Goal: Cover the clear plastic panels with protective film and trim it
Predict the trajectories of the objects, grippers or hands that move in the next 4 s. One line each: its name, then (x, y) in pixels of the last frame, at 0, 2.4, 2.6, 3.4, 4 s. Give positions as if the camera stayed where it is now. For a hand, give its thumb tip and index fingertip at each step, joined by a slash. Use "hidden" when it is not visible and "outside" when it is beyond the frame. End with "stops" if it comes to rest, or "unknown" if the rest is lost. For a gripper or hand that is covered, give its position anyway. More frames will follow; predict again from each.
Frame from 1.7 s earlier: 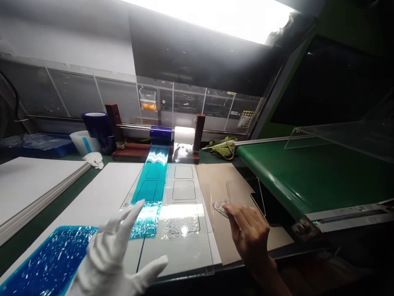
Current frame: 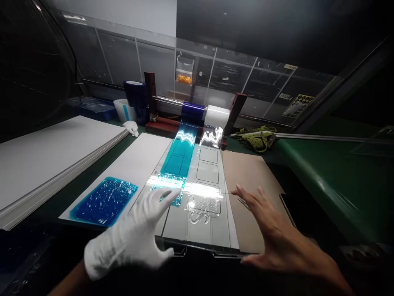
slim utility knife: hidden (218, 254) hidden hidden (246, 212)
clear plastic panel: (197, 224) (207, 257) (213, 263) (229, 258) (215, 230)
left hand: (173, 243)/(182, 188) outside/(206, 220) outside/(215, 223) (219, 280)/(230, 216) (173, 210)/(208, 214)
right hand: (237, 253)/(234, 190) outside/(224, 273) unknown

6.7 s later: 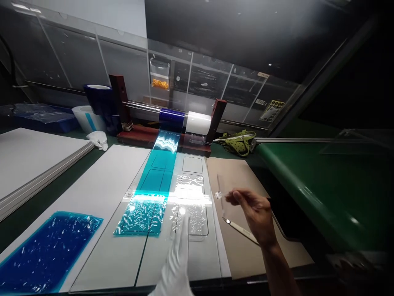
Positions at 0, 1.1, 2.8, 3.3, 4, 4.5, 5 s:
slim utility knife: (240, 230) (240, 230) (240, 230) (238, 214) (212, 290) outside (235, 247)
clear plastic panel: hidden (207, 264) hidden (192, 280) outside outside outside
clear film scrap: (222, 196) (228, 256) hidden hidden hidden hidden hidden
right hand: (233, 195)/(229, 195) (235, 260)/(227, 266) outside (244, 216)/(236, 218) outside outside outside

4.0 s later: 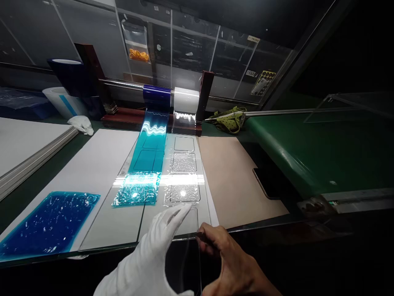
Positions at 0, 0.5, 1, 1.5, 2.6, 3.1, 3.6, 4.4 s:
slim utility knife: (201, 235) (208, 241) (223, 206) (232, 186) (237, 193) stops
clear plastic panel: (187, 249) (195, 252) (204, 239) (186, 219) hidden hidden hidden hidden
blue protective film strip: (147, 158) (147, 158) (147, 158) (147, 158) (147, 158) (147, 158) (147, 161) (143, 173)
left hand: (187, 286)/(184, 208) (195, 289)/(197, 208) (200, 258)/(199, 198) (188, 227)/(173, 185) unknown
right hand: outside/(203, 253) outside/(211, 261) (228, 286)/(230, 257) (234, 190)/(231, 179) (196, 154)/(194, 126) (192, 152)/(188, 126) (197, 147)/(193, 132) (153, 204)/(156, 207)

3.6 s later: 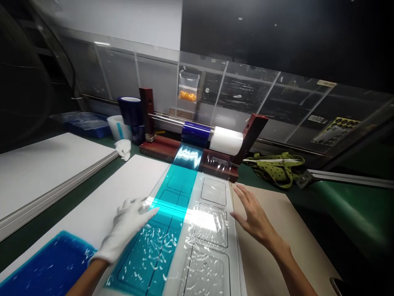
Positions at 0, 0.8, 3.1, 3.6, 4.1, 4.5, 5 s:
slim utility knife: outside outside outside (225, 249) (256, 257) outside outside
clear plastic panel: (206, 274) (206, 274) (206, 274) (206, 274) (206, 274) (208, 281) (210, 291)
blue protective film strip: (167, 210) (156, 241) (162, 224) stops
left hand: (155, 207)/(148, 199) (116, 287)/(116, 260) outside/(151, 295) (173, 242)/(175, 246) (174, 247)/(180, 252) outside/(189, 295) outside
right hand: (234, 210)/(233, 187) outside outside (210, 243)/(210, 251) (240, 250)/(239, 263) outside outside

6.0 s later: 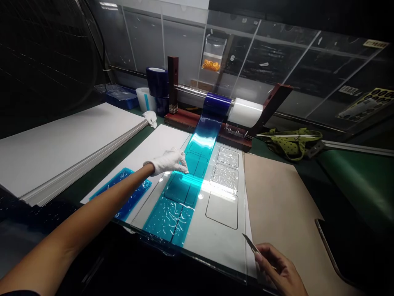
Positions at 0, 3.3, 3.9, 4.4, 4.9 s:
slim utility knife: (255, 251) hidden (206, 209) (197, 202) (241, 243)
blue protective film strip: (188, 177) (191, 170) (173, 169) stops
left hand: (190, 173)/(186, 170) (197, 143)/(193, 130) (159, 207)/(162, 197) (150, 216)/(146, 213) (150, 230)/(149, 243)

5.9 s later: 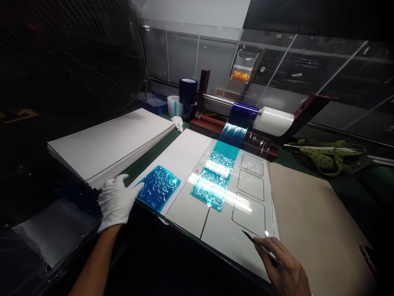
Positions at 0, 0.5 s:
slim utility knife: (263, 249) (234, 183)
left hand: (143, 182)/(128, 179) (205, 177)/(201, 172)
right hand: (257, 249)/(253, 242) (222, 175)/(218, 176)

